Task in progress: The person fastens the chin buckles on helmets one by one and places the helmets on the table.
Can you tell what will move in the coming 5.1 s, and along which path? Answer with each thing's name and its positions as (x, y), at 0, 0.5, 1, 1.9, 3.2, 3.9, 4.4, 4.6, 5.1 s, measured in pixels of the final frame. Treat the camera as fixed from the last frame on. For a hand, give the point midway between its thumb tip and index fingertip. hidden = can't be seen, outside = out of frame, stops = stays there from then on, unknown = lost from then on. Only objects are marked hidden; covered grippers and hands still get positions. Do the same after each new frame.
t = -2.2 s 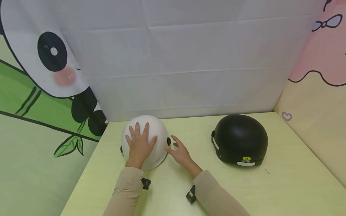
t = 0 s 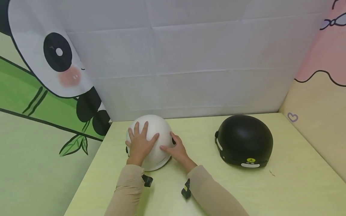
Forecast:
white helmet: (150, 143) (153, 141) (156, 139) (163, 139) (164, 139) (163, 138) (162, 138) (164, 138) (166, 137)
right hand: (162, 138) (162, 134) (164, 130) (164, 125) (166, 123) (172, 119) stops

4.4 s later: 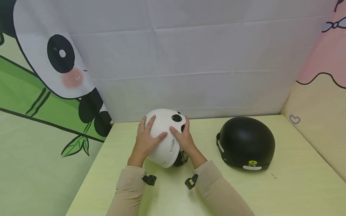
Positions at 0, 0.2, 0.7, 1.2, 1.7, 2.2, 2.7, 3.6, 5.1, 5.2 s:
white helmet: (165, 138) (167, 138) (169, 136) (170, 137) (173, 139) (173, 139) (173, 141) (174, 143) (170, 143) (170, 143)
left hand: (156, 124) (157, 125) (160, 126) (160, 127) (160, 130) (159, 129) (161, 127) (161, 127) (146, 130) (146, 130)
right hand: (173, 120) (172, 120) (174, 118) (174, 118) (173, 120) (173, 120) (177, 119) (189, 124) (186, 141) (186, 141)

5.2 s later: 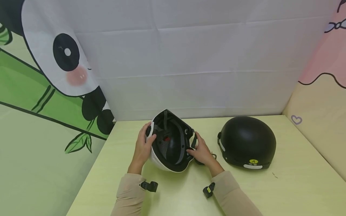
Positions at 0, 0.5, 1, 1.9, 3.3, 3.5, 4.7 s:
right hand: (187, 140) (186, 141) (186, 141) (185, 139) (196, 132) stops

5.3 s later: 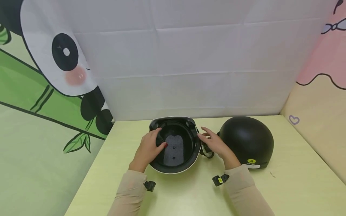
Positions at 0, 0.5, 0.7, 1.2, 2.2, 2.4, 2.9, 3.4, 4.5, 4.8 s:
left hand: (159, 135) (160, 137) (159, 138) (159, 139) (156, 144) (156, 144) (157, 142) (157, 142) (157, 136) (158, 135)
right hand: (194, 131) (200, 134) (201, 136) (200, 142) (199, 143) (200, 144) (200, 144) (201, 145) (202, 150) (201, 148)

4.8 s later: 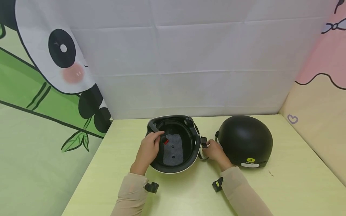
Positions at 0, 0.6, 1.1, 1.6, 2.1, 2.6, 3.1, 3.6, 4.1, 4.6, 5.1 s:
left hand: (157, 134) (159, 137) (160, 136) (160, 133) (159, 130) (159, 130) (160, 131) (162, 133) (162, 133) (165, 134) (168, 136)
right hand: (200, 147) (202, 142) (203, 139) (206, 135) (207, 132) (203, 128) (195, 129) (188, 132) (183, 133) (179, 134) (176, 136)

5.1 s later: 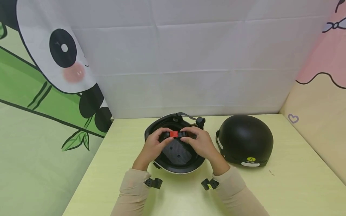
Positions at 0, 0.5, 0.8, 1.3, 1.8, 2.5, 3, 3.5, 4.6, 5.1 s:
left hand: (168, 135) (169, 137) (169, 138) (170, 138) (169, 138) (168, 141) (167, 141) (160, 138) (139, 143) (138, 144)
right hand: (176, 135) (175, 136) (174, 137) (174, 137) (174, 137) (176, 138) (177, 138) (176, 139) (162, 153) (157, 164)

